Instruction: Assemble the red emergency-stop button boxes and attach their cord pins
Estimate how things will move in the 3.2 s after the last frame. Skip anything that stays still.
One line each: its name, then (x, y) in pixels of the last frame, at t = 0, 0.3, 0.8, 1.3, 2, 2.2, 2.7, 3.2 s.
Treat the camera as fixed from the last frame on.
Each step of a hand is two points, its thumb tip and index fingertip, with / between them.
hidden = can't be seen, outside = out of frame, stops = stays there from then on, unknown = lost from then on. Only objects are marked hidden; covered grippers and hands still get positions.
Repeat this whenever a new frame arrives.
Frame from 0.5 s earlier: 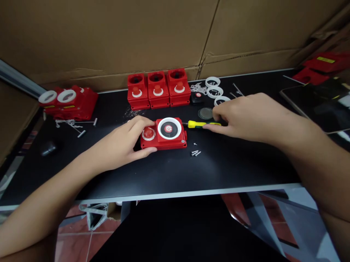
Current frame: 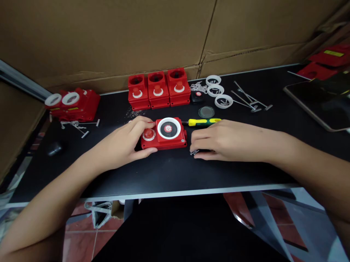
red button box with white-ringed speaker: (164, 135) (164, 136) (172, 141) (171, 141) (169, 141) (167, 141) (162, 143) (160, 141)
green and yellow screwdriver: (201, 122) (201, 122) (201, 122) (201, 122) (201, 122) (204, 120) (225, 44) (198, 69)
small silver screw: (194, 152) (191, 149) (195, 121) (188, 127) (178, 127) stops
left hand: (155, 149)/(153, 130) (156, 149)/(154, 130) (160, 155)/(164, 134) (160, 156)/(163, 136) (157, 155)/(160, 138) (155, 155)/(157, 137) (149, 154)/(150, 140) (149, 152)/(148, 138)
right hand: (195, 153)/(195, 150) (195, 146)/(199, 146) (197, 123)/(197, 124) (191, 130)/(193, 131) (205, 124)/(203, 117) (210, 124)/(208, 120) unknown

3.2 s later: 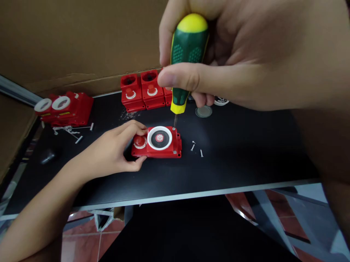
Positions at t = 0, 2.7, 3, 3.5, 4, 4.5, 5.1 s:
green and yellow screwdriver: hidden hidden (186, 84) (188, 83) (181, 86) (176, 86) (183, 94)
left hand: (145, 157)/(143, 142) (148, 157)/(146, 135) stops

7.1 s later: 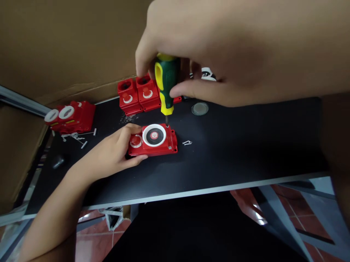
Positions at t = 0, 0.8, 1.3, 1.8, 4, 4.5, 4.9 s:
green and yellow screwdriver: hidden (167, 94) (168, 91) (168, 83) hidden hidden hidden
left hand: (147, 157)/(141, 135) (149, 159)/(144, 136) (149, 157)/(147, 134) (145, 148)/(145, 125) (148, 154)/(150, 129) stops

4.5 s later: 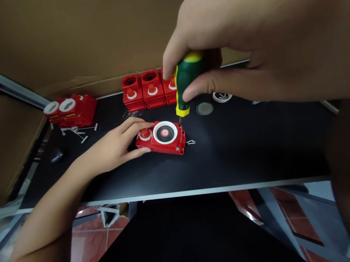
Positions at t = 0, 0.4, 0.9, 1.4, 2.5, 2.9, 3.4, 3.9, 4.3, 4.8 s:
red button box with white-ringed speaker: (161, 138) (161, 139) (161, 139) (161, 139) (155, 130) (148, 134) (143, 128) (146, 126) (150, 137) (156, 145)
green and yellow screwdriver: hidden hidden (186, 82) (185, 82) (199, 103) (204, 110) (176, 107) (179, 112) (181, 115) (184, 120)
small silver screw: (190, 141) (190, 141) (190, 141) (190, 141) (190, 141) (190, 141) (190, 141) (190, 141) (187, 133) (179, 129)
left hand: (152, 151)/(154, 127) (152, 151)/(154, 126) (151, 151)/(154, 127) (152, 152)/(154, 128) (149, 144)/(143, 125) (136, 139)/(137, 114) (136, 150)/(146, 133) (143, 137)/(141, 111) (148, 145)/(148, 119) (151, 156)/(166, 148)

